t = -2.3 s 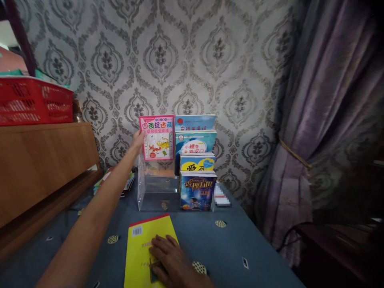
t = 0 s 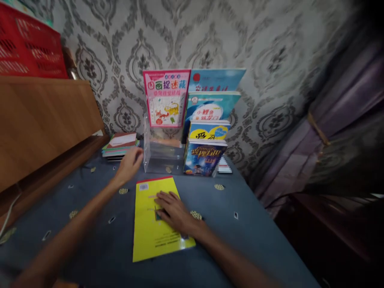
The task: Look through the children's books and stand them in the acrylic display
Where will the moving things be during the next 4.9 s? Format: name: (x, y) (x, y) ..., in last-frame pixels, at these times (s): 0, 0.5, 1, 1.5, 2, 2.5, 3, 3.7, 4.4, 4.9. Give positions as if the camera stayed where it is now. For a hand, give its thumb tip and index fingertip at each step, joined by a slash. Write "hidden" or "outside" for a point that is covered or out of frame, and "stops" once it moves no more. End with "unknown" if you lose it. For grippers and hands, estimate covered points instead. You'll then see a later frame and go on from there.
left hand: (142, 155)/(144, 154) (147, 199)/(149, 190) unknown

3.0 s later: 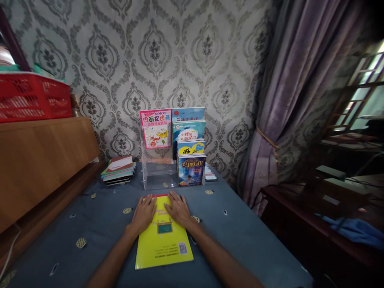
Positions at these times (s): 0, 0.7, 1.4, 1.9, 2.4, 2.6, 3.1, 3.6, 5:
left hand: (154, 206)/(156, 199) (156, 206)/(158, 199) (156, 206)/(157, 199) (169, 207)/(173, 200) (176, 209)/(179, 203) (180, 225)/(185, 217) (188, 267)/(188, 241) (187, 253)/(188, 244) (170, 271)/(175, 252)
right hand: (166, 204)/(167, 196) (168, 207)/(168, 197) (179, 249)/(174, 228) (187, 261)/(176, 240) (185, 263)/(177, 240) (186, 263)/(178, 240) (197, 242)/(192, 229) (197, 244)/(187, 236) (190, 258)/(179, 249)

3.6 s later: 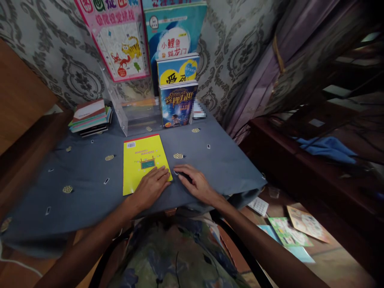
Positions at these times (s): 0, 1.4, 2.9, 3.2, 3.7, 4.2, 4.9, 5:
yellow workbook with red edge: (146, 162) (146, 162) (146, 162) (146, 162) (148, 164) (143, 117) (148, 162) (150, 162)
left hand: (170, 183)/(172, 176) (155, 197)/(159, 183) (126, 199)/(131, 190) (125, 188)/(129, 184) (133, 158)/(132, 152) (112, 135)/(118, 125) (132, 151)/(135, 145) (133, 152)/(135, 146)
right hand: (179, 176)/(170, 171) (172, 186)/(162, 182) (144, 147)/(139, 141) (155, 169)/(150, 157) (158, 183)/(152, 164) (164, 132)/(162, 127) (145, 152)/(138, 146) (136, 152)/(129, 145)

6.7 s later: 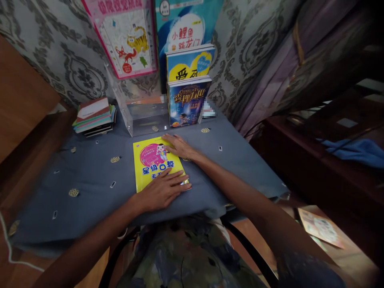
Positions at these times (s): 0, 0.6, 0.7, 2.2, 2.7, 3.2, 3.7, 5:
left hand: (179, 192)/(191, 188) (141, 150)/(148, 146) (137, 149)/(144, 145) (176, 145)/(170, 141) (170, 138)/(168, 147) (169, 138)/(169, 146) (172, 148)/(172, 150) (174, 184)/(174, 180)
right hand: (164, 147)/(160, 138) (162, 148)/(156, 145) (148, 157)/(142, 154) (178, 145)/(172, 150) (188, 127)/(183, 123) (187, 128)/(181, 122) (176, 140)/(171, 137) (178, 178)/(171, 160)

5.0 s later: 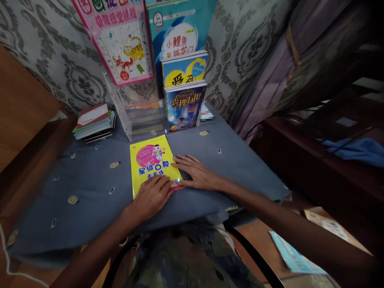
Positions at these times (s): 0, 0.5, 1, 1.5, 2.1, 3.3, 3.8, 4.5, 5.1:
yellow workbook with red edge: (154, 164) (154, 164) (154, 164) (153, 166) (142, 138) (157, 172) stops
left hand: (173, 190)/(173, 185) (143, 163)/(141, 153) (142, 160)/(140, 152) (136, 151)/(135, 148) (116, 154)/(124, 148) (136, 193)/(143, 190) (134, 184)/(143, 176) (165, 161)/(173, 155) (177, 196)/(186, 190)
right hand: (176, 184)/(170, 165) (171, 182)/(166, 159) (161, 151)/(161, 141) (162, 152)/(162, 139) (171, 140)/(169, 135) (149, 156)/(145, 147) (169, 147)/(161, 142) (170, 145)/(162, 139) (165, 155)/(163, 141)

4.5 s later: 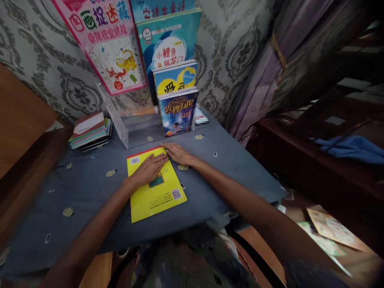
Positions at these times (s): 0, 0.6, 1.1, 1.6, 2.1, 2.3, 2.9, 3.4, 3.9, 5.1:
left hand: (162, 167)/(169, 160) (174, 202)/(183, 196) (175, 208)/(185, 201) (174, 218)/(183, 203) (136, 234)/(142, 220) (139, 226)/(143, 216) (148, 170)/(145, 160) (163, 167)/(164, 156) (157, 160)/(159, 152) (157, 160)/(158, 151)
right hand: (166, 150)/(158, 145) (161, 160)/(159, 146) (167, 173)/(160, 163) (188, 212)/(173, 198) (187, 212)/(173, 198) (185, 211)/(171, 198) (185, 210)/(170, 198) (186, 209)/(171, 198) (167, 181)/(158, 173) (170, 185)/(163, 171)

